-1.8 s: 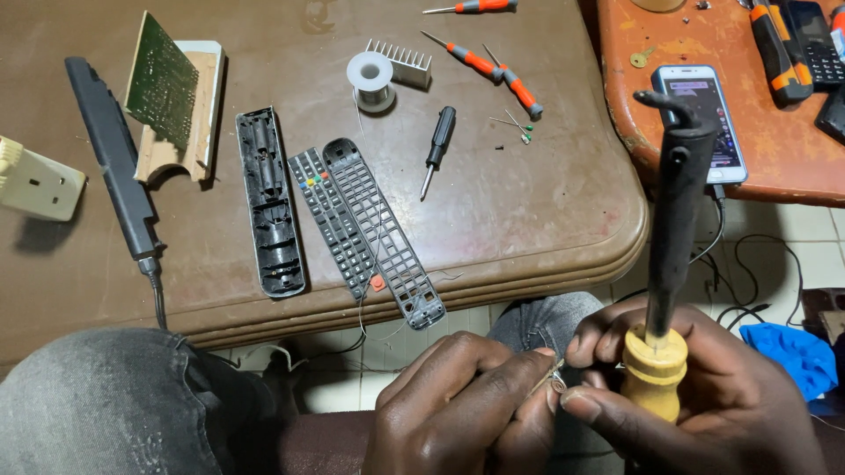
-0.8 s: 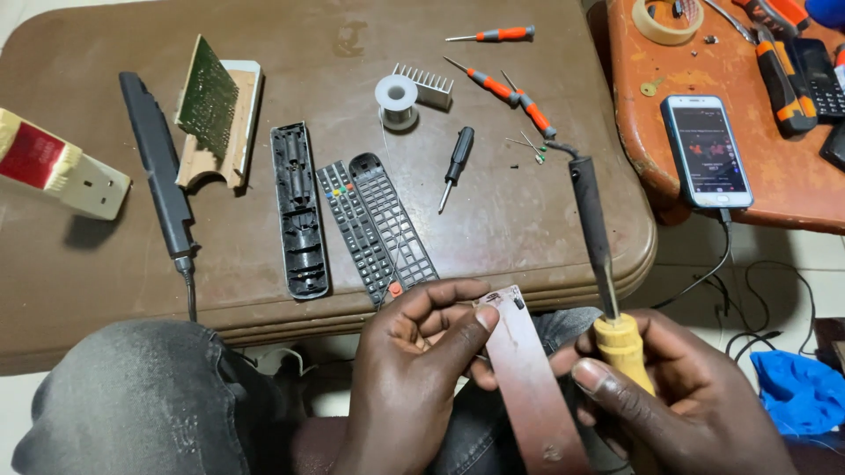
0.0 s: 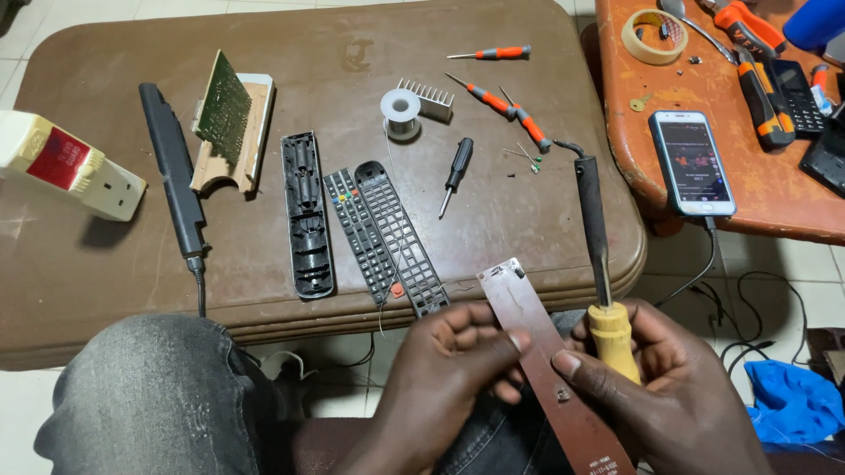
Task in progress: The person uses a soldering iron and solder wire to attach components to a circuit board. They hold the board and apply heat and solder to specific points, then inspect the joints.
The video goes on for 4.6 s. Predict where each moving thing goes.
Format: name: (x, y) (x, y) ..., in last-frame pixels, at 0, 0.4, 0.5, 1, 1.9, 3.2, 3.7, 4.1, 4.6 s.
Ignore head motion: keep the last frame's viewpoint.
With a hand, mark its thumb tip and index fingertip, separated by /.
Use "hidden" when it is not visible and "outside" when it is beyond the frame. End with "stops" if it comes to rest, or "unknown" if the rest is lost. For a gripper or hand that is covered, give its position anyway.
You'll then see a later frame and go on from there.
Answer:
soldering iron with yellow handle: (599, 261) (584, 268) (584, 268) (570, 274) (639, 252) (616, 264) (612, 265) (628, 251) (630, 254)
long narrow remote circuit board: (554, 373) (534, 352) (533, 353) (513, 365) (529, 345) (492, 392) (517, 339) (527, 345) (527, 344)
left hand: (526, 334)/(522, 330) (502, 312)/(502, 314) (513, 323)/(515, 317) (466, 284)/(470, 279) (542, 354)/(550, 340) (519, 325)/(518, 328) (538, 343)/(527, 338) (551, 351)/(550, 346) (549, 347)/(547, 347)
right hand: (559, 357)/(564, 343) (556, 357)/(560, 344) (556, 359)/(559, 342) (551, 366)/(562, 355) (576, 344)/(597, 328) (568, 360)/(572, 338) (560, 362)/(570, 334) (571, 347)/(584, 329) (568, 355)/(588, 331)

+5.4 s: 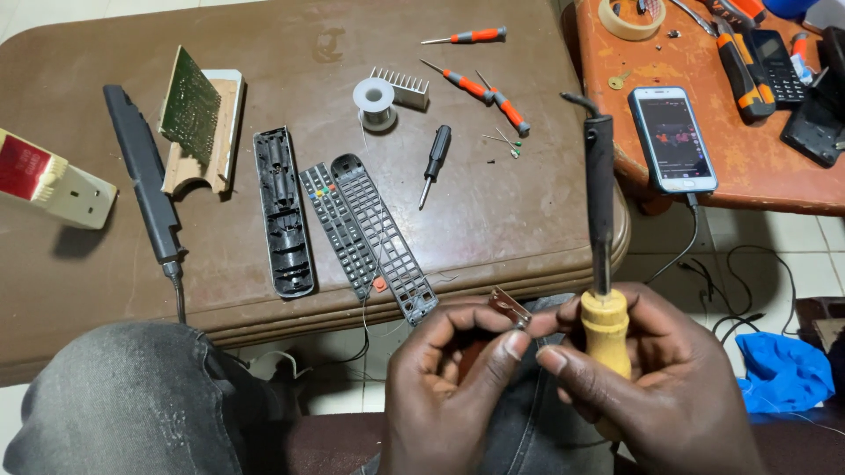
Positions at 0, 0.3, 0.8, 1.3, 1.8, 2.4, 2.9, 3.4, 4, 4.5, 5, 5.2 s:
soldering iron with yellow handle: (601, 247) (573, 268) (540, 285) (519, 296) stops
long narrow remote circuit board: (491, 336) (471, 389) (419, 358) (409, 356) stops
left hand: (525, 341)/(511, 330) (477, 307)/(479, 308) (388, 256)/(396, 259) (387, 255)/(392, 249) (388, 259)/(396, 254) (384, 261)/(395, 261) (381, 261)/(389, 261) stops
right hand: (549, 356)/(559, 321) (549, 373)/(540, 335) (567, 357)/(566, 379) (559, 365)/(553, 349) (556, 365)/(553, 355) (547, 377)/(548, 341) (546, 374)/(552, 333) stops

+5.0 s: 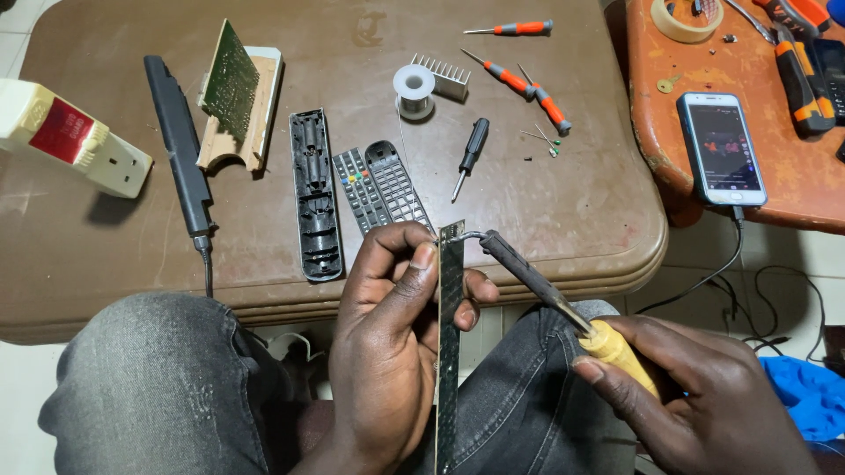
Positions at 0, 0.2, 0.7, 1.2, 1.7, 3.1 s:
left hand: (429, 253)/(433, 250) (430, 254)/(434, 252) (427, 251)/(430, 249) (424, 254)/(430, 253) (420, 252)/(425, 253) (413, 245)/(416, 238)
right hand: (583, 377)/(592, 335) (582, 377)/(590, 336) (579, 378)/(586, 333) (574, 378)/(584, 339) (574, 380)/(585, 337) (586, 388)/(563, 387)

